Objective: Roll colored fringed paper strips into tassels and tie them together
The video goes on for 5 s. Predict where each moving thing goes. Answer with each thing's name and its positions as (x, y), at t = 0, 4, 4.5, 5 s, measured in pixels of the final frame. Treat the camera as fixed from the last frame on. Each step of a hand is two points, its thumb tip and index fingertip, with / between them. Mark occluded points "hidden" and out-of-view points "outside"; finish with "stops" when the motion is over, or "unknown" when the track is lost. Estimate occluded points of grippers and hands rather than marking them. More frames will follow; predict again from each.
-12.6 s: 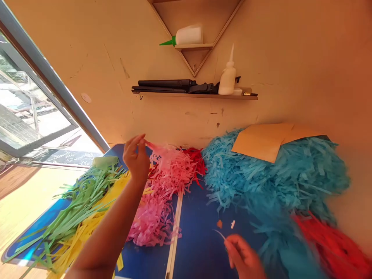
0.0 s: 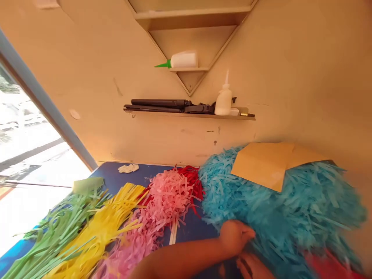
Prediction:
left hand: (252, 231)/(252, 237) (171, 175)/(168, 183) (242, 227)/(236, 231) (256, 236)/(248, 236)

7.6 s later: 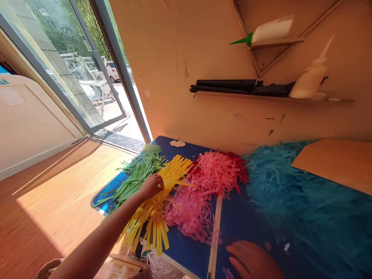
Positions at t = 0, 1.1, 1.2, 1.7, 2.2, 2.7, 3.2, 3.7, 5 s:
yellow fringed paper sheet: (162, 188) (160, 182) (159, 184) (154, 168) (208, 158) (265, 188) (240, 198) (231, 199) (258, 244)
left hand: (164, 187)/(163, 189) (158, 178)/(154, 170) (156, 182)/(153, 177) (145, 136)/(144, 135) (208, 151)/(206, 149) (262, 172)/(261, 173) (227, 194)/(232, 193) (215, 198)/(224, 193) (235, 257)/(250, 237)
right hand: (233, 256)/(226, 252) (151, 208)/(152, 186) (150, 213)/(151, 188) (154, 215)/(160, 198) (206, 223)/(206, 216) (282, 227)/(267, 216) (227, 214)/(225, 195) (227, 199)/(216, 191) (267, 261)/(260, 257)

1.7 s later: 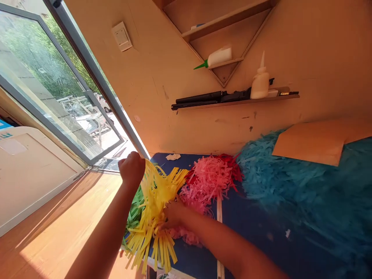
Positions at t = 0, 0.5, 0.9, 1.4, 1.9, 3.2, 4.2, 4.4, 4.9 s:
yellow fringed paper sheet: (152, 184) (190, 165) (243, 180) (232, 196) (224, 198) (260, 238) (260, 240) (259, 239) (263, 241)
left hand: (140, 158)/(139, 157) (187, 160)/(188, 158) (237, 168)/(239, 168) (220, 194)/(226, 192) (209, 200)/(218, 194) (241, 256)/(251, 231) (245, 229)/(243, 237) (245, 227)/(242, 237) (253, 246)/(256, 244)
right hand: (161, 231)/(165, 213) (208, 227)/(209, 221) (272, 214)/(260, 208) (222, 213)/(219, 195) (220, 199)/(210, 194) (273, 254)/(266, 251) (277, 238)/(276, 241) (277, 236)/(276, 240) (279, 243)/(270, 240)

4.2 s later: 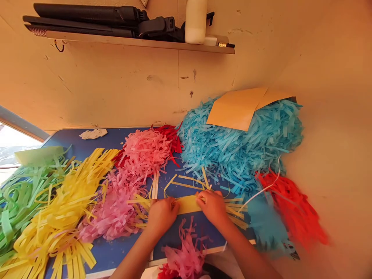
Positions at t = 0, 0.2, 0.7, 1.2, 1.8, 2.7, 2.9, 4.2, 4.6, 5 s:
yellow fringed paper sheet: (187, 205) (187, 204) (189, 206) (186, 199) (186, 199) (185, 197) (186, 198) (184, 194) (185, 201) (186, 202)
left hand: (175, 201)/(173, 208) (176, 199)/(173, 208) (180, 214)/(183, 210) (173, 204)/(178, 203) (176, 196)/(173, 204) (180, 197)/(181, 200) (176, 199)/(179, 201) (181, 197)/(183, 197) (176, 203)/(182, 202) (173, 203)/(174, 205)
right hand: (200, 197)/(199, 201) (200, 196)/(199, 200) (199, 203)/(194, 203) (200, 203)/(197, 201) (197, 195)/(201, 201) (189, 200)/(191, 198) (195, 197)/(197, 199) (186, 196)/(189, 197) (192, 198)/(192, 201) (198, 198)/(199, 200)

